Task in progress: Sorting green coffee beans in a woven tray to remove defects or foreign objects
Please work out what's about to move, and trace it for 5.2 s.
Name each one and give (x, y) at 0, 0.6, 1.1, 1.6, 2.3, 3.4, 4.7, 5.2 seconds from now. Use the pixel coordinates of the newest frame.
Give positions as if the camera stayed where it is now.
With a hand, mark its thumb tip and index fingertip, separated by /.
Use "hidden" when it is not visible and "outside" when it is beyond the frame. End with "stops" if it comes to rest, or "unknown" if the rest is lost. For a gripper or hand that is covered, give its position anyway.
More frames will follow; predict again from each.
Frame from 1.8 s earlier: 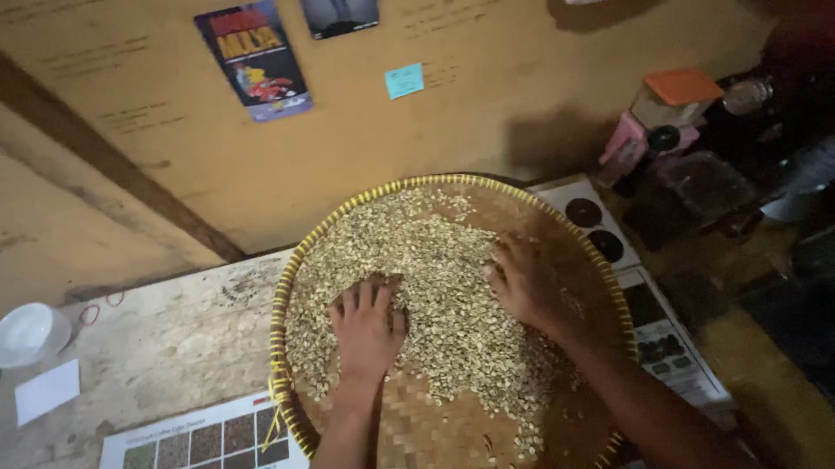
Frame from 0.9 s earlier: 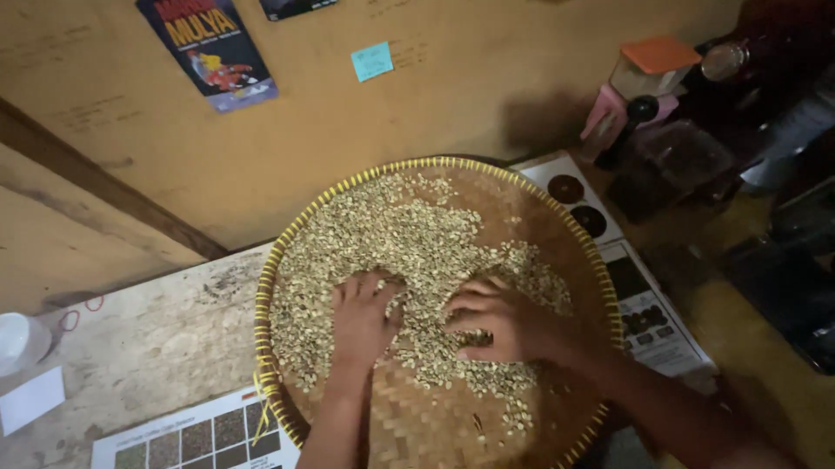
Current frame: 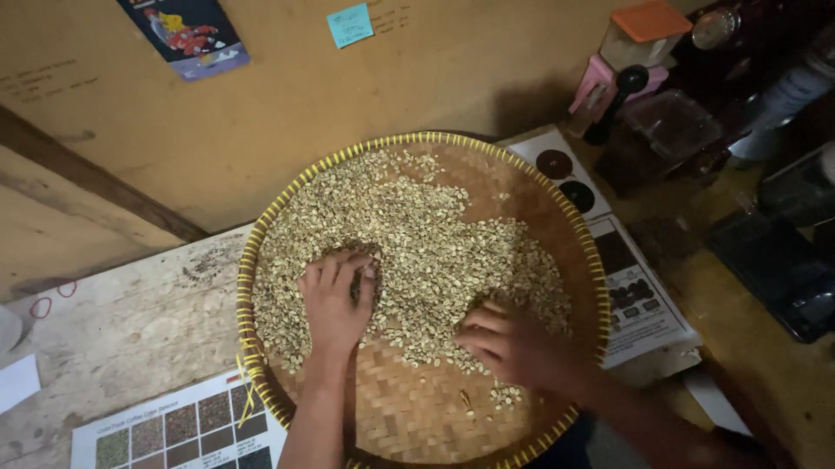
pile of green coffee beans: (407, 264) (405, 264) (405, 262) (405, 265) (406, 264) (398, 267) (390, 273) (399, 273)
left hand: (370, 271)/(370, 261) (360, 267)/(360, 253) (362, 265)/(359, 252) (363, 267)/(361, 252) (362, 268)/(361, 251) (348, 269)/(351, 259) (312, 256)/(312, 249) (312, 256)/(316, 251)
right hand: (464, 345)/(454, 341) (433, 338)/(433, 335) (432, 337)/(433, 332) (433, 337)/(427, 331) (428, 331)/(433, 332) (495, 289)/(500, 244) (368, 300)/(367, 285) (415, 335)/(385, 307)

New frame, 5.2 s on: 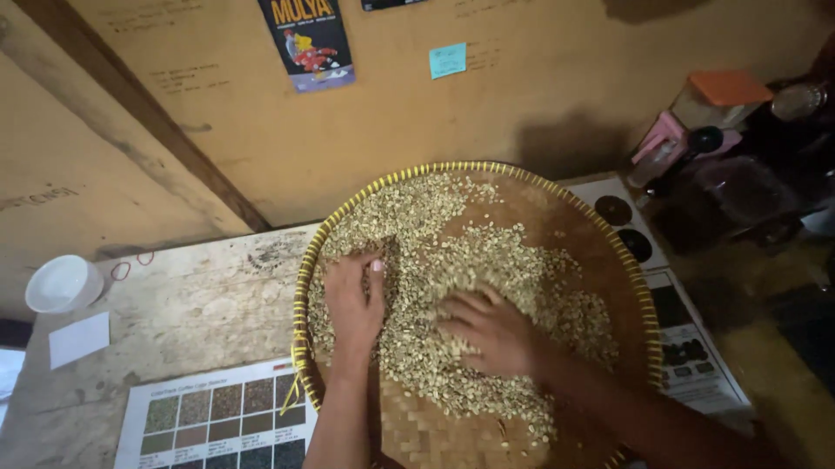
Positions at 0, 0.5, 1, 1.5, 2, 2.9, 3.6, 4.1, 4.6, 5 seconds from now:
pile of green coffee beans: (450, 293) (458, 293) (459, 289) (449, 289) (449, 291) (455, 281) (462, 282) (469, 280) (448, 284) (453, 282)
left hand: (376, 265)/(378, 260) (376, 266)/(375, 259) (380, 267)/(380, 257) (381, 270)/(376, 257) (375, 268)/(370, 256) (346, 263)/(332, 249) (341, 264)/(324, 251) (344, 266)/(329, 252) (465, 304)/(462, 271) (457, 304)/(466, 281)
right hand: (458, 356)/(433, 324) (426, 395)/(403, 362) outside/(449, 412) (517, 398)/(521, 401) (463, 429)/(457, 417) (341, 342)/(358, 331) (331, 364)/(329, 334) (387, 281)/(393, 248) (482, 274)/(476, 249) (495, 260)/(486, 244)

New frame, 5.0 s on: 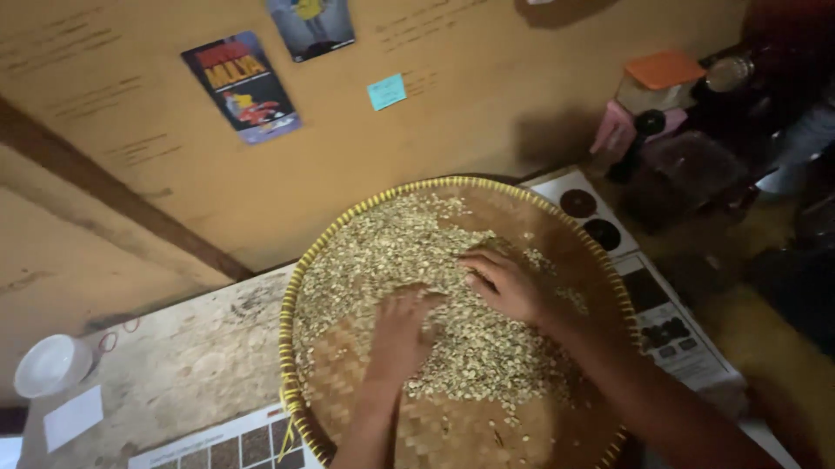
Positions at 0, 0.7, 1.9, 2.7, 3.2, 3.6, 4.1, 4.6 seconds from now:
left hand: (436, 321)/(441, 297) (460, 326)/(459, 306) (404, 302)/(400, 294) stops
right hand: (467, 272)/(456, 258) (474, 278)/(470, 266) (443, 347)/(451, 347) (435, 353)/(440, 352) (468, 332)/(464, 323) (421, 381)/(414, 374) (425, 376)/(430, 386) (418, 380)/(417, 387)

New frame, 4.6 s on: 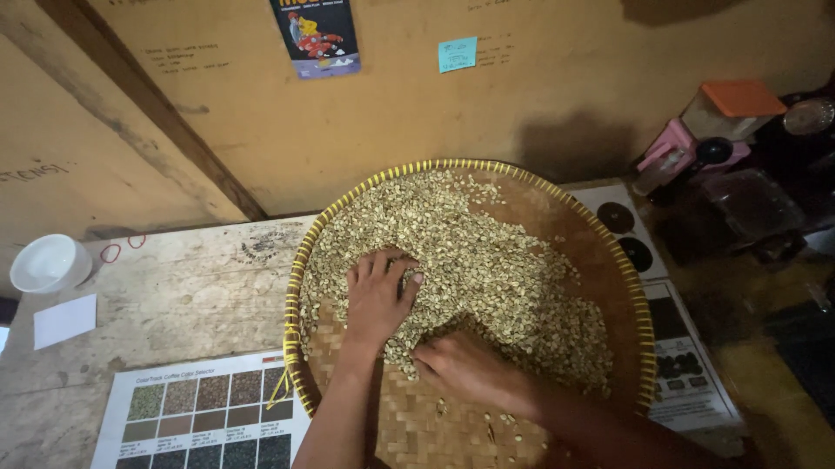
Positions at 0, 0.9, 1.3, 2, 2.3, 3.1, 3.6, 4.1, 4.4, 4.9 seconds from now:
left hand: (420, 278)/(415, 267) (419, 279)/(418, 267) (412, 281)/(412, 267) (440, 294)/(441, 277) (383, 256)/(373, 245) (433, 289)/(445, 273) (395, 270)/(406, 256) (382, 287)/(403, 250) (383, 273)/(401, 248) (455, 301)/(458, 272)
right hand: (418, 359)/(416, 366) (541, 333)/(547, 344) (763, 278)/(758, 267) (502, 308)/(502, 298) (484, 294)/(482, 263) (491, 297)/(481, 284) (503, 284)/(487, 275) stops

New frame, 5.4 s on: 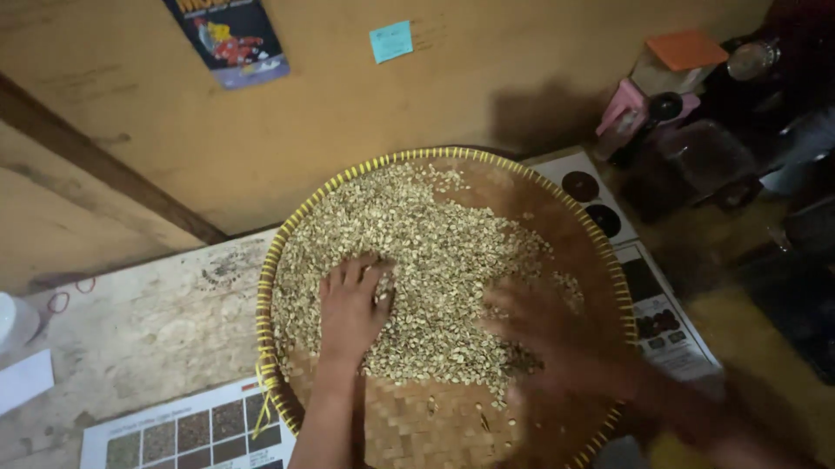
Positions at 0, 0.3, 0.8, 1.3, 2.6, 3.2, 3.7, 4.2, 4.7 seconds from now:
pile of green coffee beans: (415, 278) (417, 282) (420, 275) (432, 275) (434, 272) (419, 276) (420, 280) (413, 284) (404, 284)
left hand: (388, 292)/(393, 265) (379, 289)/(383, 267) (360, 268)/(354, 282) (331, 265)/(328, 268) (292, 277)/(298, 266) (503, 350)/(504, 307) (416, 286)/(403, 275) (407, 281)/(405, 274) (391, 282)/(392, 267)
right hand: (507, 388)/(479, 325) (494, 321)/(473, 296) (407, 402)/(387, 359) (343, 359)/(343, 338) (377, 296)/(378, 261) (485, 266)/(470, 259) (477, 279)/(483, 244) (535, 314)/(544, 263) (502, 329)/(499, 290)

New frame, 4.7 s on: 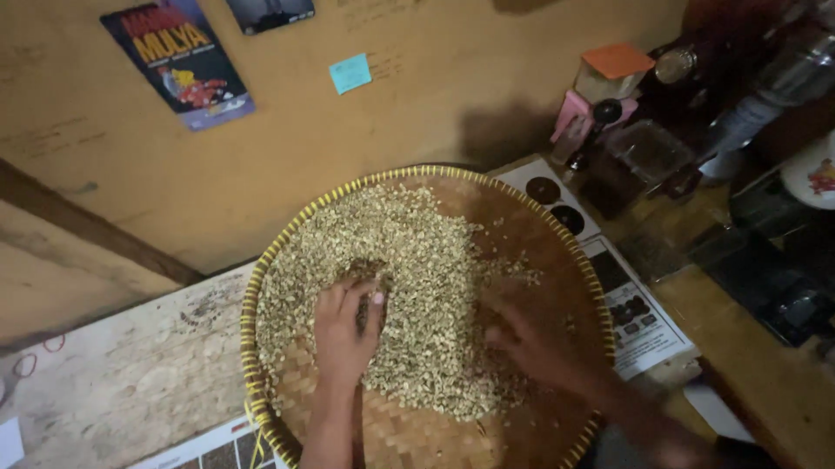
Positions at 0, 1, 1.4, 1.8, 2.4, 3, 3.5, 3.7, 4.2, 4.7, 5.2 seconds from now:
pile of green coffee beans: (389, 300) (392, 306) (403, 304) (393, 310) (399, 311) (400, 312) (407, 312) stops
left hand: (376, 299)/(375, 284) (367, 292)/(366, 280) (350, 282)/(344, 275) (342, 277)/(336, 267) (409, 300)/(406, 288) (368, 285)/(366, 278) stops
right hand: (488, 332)/(481, 295) (496, 330)/(480, 308) (408, 226)/(401, 198) (390, 309)/(380, 295) (434, 312)/(421, 303) (440, 324)/(443, 323) (449, 346)/(452, 347) (448, 348)/(446, 348) (446, 342)/(451, 347) (554, 288)/(546, 300) (620, 267)/(612, 253)

